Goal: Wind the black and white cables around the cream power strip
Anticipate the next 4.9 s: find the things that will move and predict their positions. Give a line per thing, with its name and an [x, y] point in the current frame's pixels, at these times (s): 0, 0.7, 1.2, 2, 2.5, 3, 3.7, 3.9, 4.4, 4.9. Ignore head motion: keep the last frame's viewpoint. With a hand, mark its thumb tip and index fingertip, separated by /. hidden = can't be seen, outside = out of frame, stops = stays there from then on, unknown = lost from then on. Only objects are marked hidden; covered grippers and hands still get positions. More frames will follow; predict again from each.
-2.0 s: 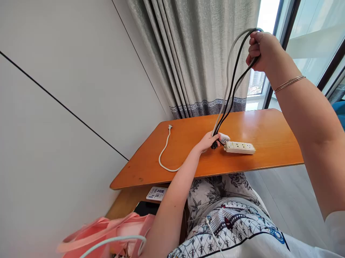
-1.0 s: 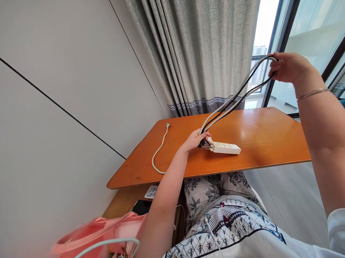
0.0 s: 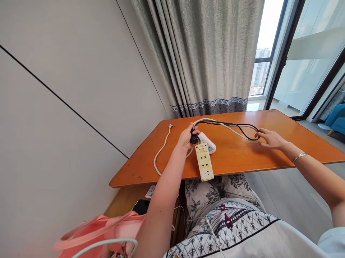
cream power strip with black cable: [204, 162] [209, 159] [215, 163] [215, 164] [215, 163] [216, 161] [218, 164] [220, 161] stops
small white power strip with white cable: [208, 143] [208, 137] [219, 144] [222, 139] [220, 139] [216, 138] [213, 142] [227, 142] [225, 145] [226, 148]
left hand: [194, 119]/[195, 129] [195, 116]/[200, 126] [209, 112]/[219, 129] [220, 129]/[218, 131] [218, 126]/[213, 132] [222, 129]/[218, 128] [221, 129]/[213, 128] [221, 129]/[216, 124] [227, 130]/[225, 132] [228, 131]/[223, 132]
right hand: [258, 141]/[254, 138] [244, 153]/[247, 156] [211, 136]/[216, 140] [223, 112]/[223, 109] [223, 117]/[216, 107] [221, 126]/[217, 117] [224, 125]/[227, 113] [225, 123]/[227, 111] [224, 121]/[226, 114] [225, 118]/[222, 120]

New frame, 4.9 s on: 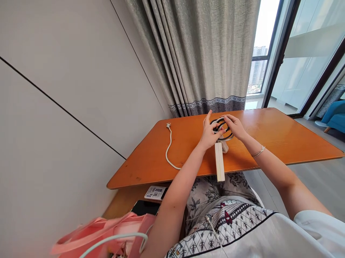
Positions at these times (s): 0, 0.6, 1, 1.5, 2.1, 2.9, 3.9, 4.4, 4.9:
small white power strip with white cable: [224, 147] [222, 143] [225, 145] [216, 147] [216, 147] hidden [219, 144] [222, 145] [222, 147]
left hand: [226, 130]/[221, 130] [223, 129]/[220, 126] [226, 144]/[218, 119] [224, 135]/[221, 124] [222, 128]/[221, 122] [189, 132]/[185, 130] [204, 129]/[209, 125] [216, 127]/[215, 122] [212, 121]/[214, 121]
right hand: [223, 116]/[220, 119] [220, 123]/[215, 120] [219, 122]/[216, 121] [226, 118]/[227, 117] [229, 117]/[230, 115] unknown

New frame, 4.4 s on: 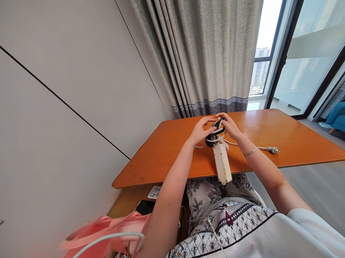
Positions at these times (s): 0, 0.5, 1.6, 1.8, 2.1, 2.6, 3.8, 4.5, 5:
cream power strip with black cable: [222, 163] [222, 162] [231, 162] [231, 148] [225, 147] [224, 160] [214, 156] [203, 152] [164, 152]
small white power strip with white cable: [225, 145] [224, 148] [221, 148] [225, 139] [223, 142] [218, 142] [207, 148] [195, 151] [162, 144]
left hand: [219, 128]/[218, 123] [215, 122]/[217, 122] [214, 114]/[212, 120] [214, 112]/[213, 118] [214, 111]/[214, 117] [209, 109]/[211, 113] [217, 142]/[209, 124] [205, 143]/[202, 133] [167, 147]/[166, 139]
right hand: [217, 120]/[216, 118] [235, 144]/[237, 140] [219, 138]/[217, 126] [216, 149]/[211, 136] [213, 142]/[214, 129] [206, 145]/[208, 127] [213, 125]/[215, 126] unknown

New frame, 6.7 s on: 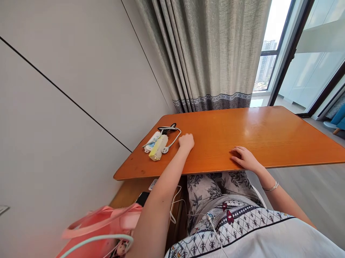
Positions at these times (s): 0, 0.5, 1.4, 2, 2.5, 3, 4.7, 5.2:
left hand: [191, 138]/[191, 137] [212, 140]/[209, 137] stops

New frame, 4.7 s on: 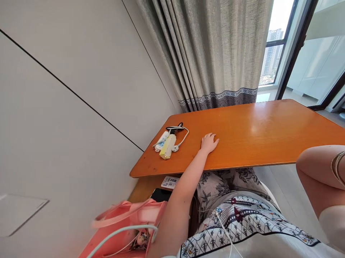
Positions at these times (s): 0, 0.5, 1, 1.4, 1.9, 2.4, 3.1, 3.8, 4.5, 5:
cream power strip with black cable: [168, 146] [168, 146] [168, 146] [168, 146] [170, 141] [192, 141] [215, 142] [205, 140] [202, 142] [200, 143]
small white power strip with white cable: [162, 141] [162, 141] [162, 141] [162, 141] [164, 135] [193, 130] [219, 133] [210, 133] [210, 131] [215, 130]
left hand: [218, 138]/[215, 134] [218, 138]/[216, 134] [217, 139]/[216, 135] [192, 133]/[188, 124] [177, 143]/[166, 135] [200, 138]/[193, 127] [223, 142]/[222, 131] [235, 136]/[234, 131] [225, 137]/[228, 135] [218, 138]/[222, 136]

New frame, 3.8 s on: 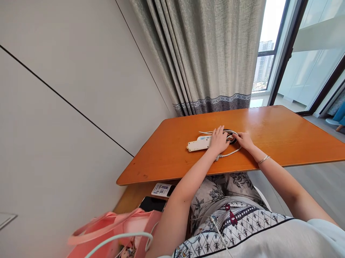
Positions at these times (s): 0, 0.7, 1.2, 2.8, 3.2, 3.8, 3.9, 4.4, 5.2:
cream power strip with black cable: [199, 145] [196, 147] [194, 148] [175, 141] [188, 139] [205, 148] [198, 149] [217, 155] [216, 160]
small white power strip with white cable: [203, 138] [203, 136] [209, 136] [211, 129] stops
left hand: [229, 140]/[228, 136] [219, 142]/[222, 140] [212, 143]/[216, 140] [175, 119]/[174, 124] [178, 100]/[175, 116] [193, 101]/[197, 115] [202, 107]/[201, 122] [217, 119]/[215, 131] [209, 117]/[209, 130]
right hand: [232, 134]/[234, 140] [245, 125]/[243, 129] [260, 124]/[260, 125] [300, 97]/[295, 98] [284, 111]/[282, 107] [225, 149]/[223, 140] [227, 147]/[224, 146] [221, 127]/[216, 129] [222, 110]/[222, 112]

